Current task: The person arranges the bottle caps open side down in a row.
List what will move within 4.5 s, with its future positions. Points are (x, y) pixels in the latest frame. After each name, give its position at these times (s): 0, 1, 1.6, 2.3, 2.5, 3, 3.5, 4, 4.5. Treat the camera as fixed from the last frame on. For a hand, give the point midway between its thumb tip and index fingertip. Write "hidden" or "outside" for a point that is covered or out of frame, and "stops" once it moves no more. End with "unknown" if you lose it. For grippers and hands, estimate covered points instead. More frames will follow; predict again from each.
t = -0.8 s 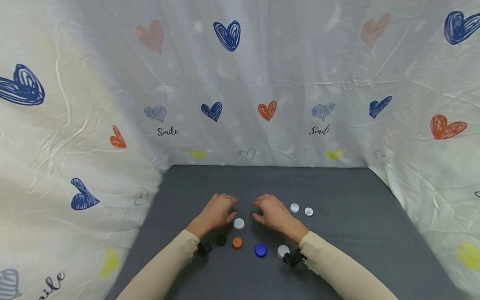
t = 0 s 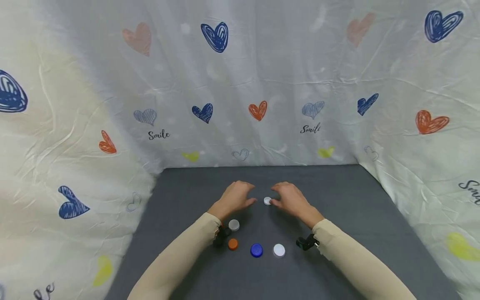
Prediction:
white bottle cap with green logo: (267, 201) (267, 200) (267, 200) (266, 198) (266, 198) (263, 199) (260, 202) (256, 209) (256, 209)
left hand: (254, 194) (262, 201) (262, 203) (262, 200) (261, 199) (259, 201) (256, 204) (252, 210) (251, 210)
right hand: (269, 196) (270, 202) (269, 203) (268, 200) (267, 199) (263, 200) (260, 204) (256, 211) (255, 211)

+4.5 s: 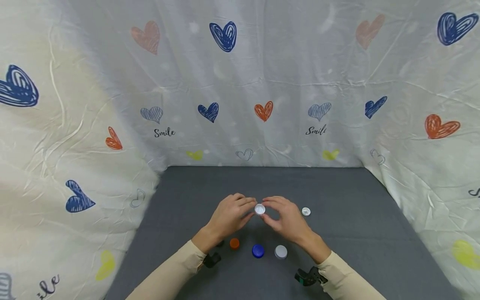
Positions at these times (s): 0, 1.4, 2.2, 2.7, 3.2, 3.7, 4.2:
white bottle cap with green logo: (259, 209) (260, 210) (255, 217) (252, 225) stops
left hand: (254, 210) (254, 211) (252, 218) (247, 226) (245, 227) (251, 215) (271, 203)
right hand: (259, 211) (260, 212) (255, 217) (252, 226) (251, 229) (262, 216) (283, 204)

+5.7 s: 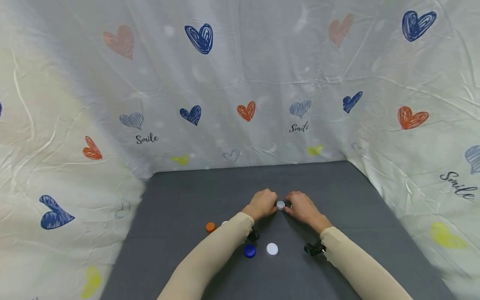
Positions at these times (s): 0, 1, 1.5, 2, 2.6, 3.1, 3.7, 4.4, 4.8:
plain white bottle cap: (281, 204) (276, 202) (270, 199) (262, 199) (252, 207) (251, 207) (251, 209) stops
left hand: (274, 207) (270, 204) (265, 201) (257, 202) (247, 210) (244, 210) (246, 210) stops
right hand: (283, 205) (277, 203) (270, 201) (262, 201) (253, 210) stops

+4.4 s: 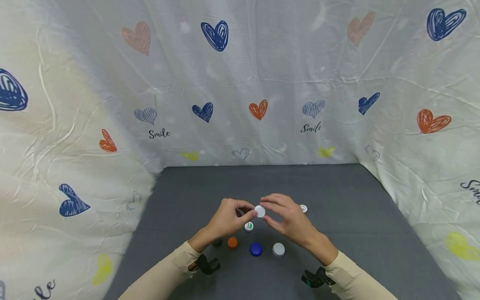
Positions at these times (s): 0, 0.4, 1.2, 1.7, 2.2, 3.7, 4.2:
plain white bottle cap: (259, 212) (263, 209) (267, 215) (266, 223) stops
left hand: (256, 213) (257, 211) (263, 216) (260, 225) (258, 227) (291, 205) (294, 209)
right hand: (260, 213) (263, 212) (267, 216) (267, 225) (265, 227) (306, 208) (306, 210)

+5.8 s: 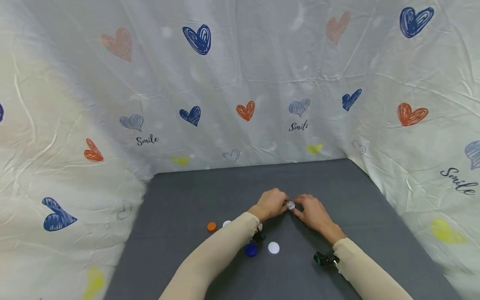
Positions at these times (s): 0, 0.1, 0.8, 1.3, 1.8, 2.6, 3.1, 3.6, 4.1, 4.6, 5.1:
white bottle cap with gray mark: (290, 205) (289, 204) (279, 199) (272, 199) (267, 204) (265, 204) (265, 204) (263, 205) (265, 207) (273, 209) (276, 219)
left hand: (286, 206) (286, 205) (275, 199) (269, 200) (264, 205) (260, 207) (261, 206) (259, 207) (260, 207) (271, 211) (274, 220)
right hand: (291, 207) (290, 206) (279, 201) (273, 202) (268, 206) (266, 208) (267, 208) (266, 208) (266, 210) (274, 211) (276, 220)

